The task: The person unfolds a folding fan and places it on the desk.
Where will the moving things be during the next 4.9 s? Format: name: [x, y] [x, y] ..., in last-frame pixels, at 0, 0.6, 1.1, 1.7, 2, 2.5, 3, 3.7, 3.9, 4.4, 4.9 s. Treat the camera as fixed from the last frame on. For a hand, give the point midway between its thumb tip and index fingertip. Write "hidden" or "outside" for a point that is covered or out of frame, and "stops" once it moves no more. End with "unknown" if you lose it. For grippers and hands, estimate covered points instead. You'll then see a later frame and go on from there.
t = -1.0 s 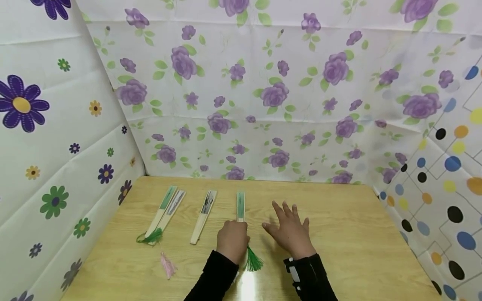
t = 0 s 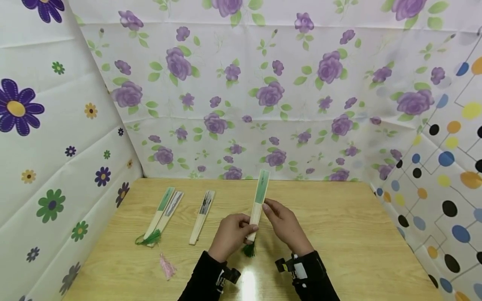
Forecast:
light green folding fan with green tassel: [258, 205] [266, 206] [262, 205] [262, 195] [263, 196] [260, 192] [261, 193] [259, 190] stops
left hand: [253, 225] [261, 228] [259, 228] [257, 223] [260, 224] [254, 218] [256, 220] [251, 219] [250, 218] stops

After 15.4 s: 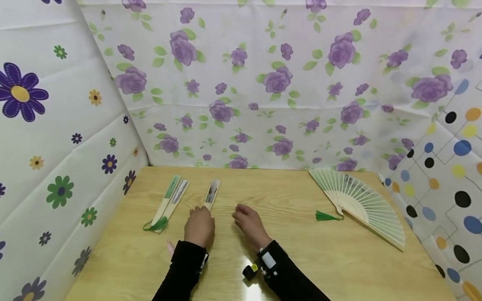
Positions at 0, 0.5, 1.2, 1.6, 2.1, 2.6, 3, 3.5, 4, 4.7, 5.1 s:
white folding fan with blossoms and birds: [209, 204] [226, 215] [263, 197] [268, 195] [270, 185] [269, 184] stops
left hand: [207, 214] [218, 224] [257, 211] [260, 214] [260, 211] [259, 209] [260, 213] [259, 212] [261, 213] [261, 212] [258, 210]
right hand: [234, 206] [232, 207] [261, 191] [266, 190] [270, 190] [269, 189] [265, 193] [269, 195] [267, 194] [273, 194] [273, 197]

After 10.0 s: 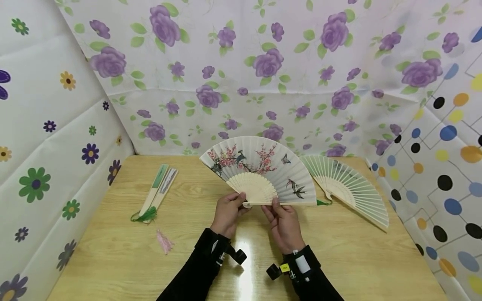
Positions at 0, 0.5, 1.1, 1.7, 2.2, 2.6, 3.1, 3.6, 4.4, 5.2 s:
white folding fan with blossoms and birds: [258, 170] [257, 170] [265, 183] [283, 206] [297, 213] [300, 211] [306, 217] stops
folding fan with gray-purple pattern: [160, 195] [160, 195] [160, 195] [160, 195] [160, 195] [160, 195] [160, 195] [160, 195] [191, 210] [207, 207]
left hand: [244, 192] [243, 191] [252, 203] [267, 225] [279, 227] [281, 223] [280, 226] [226, 200] [192, 218] [202, 222]
right hand: [267, 193] [269, 194] [277, 207] [292, 225] [306, 231] [308, 231] [301, 240] [259, 232] [223, 206] [222, 204]

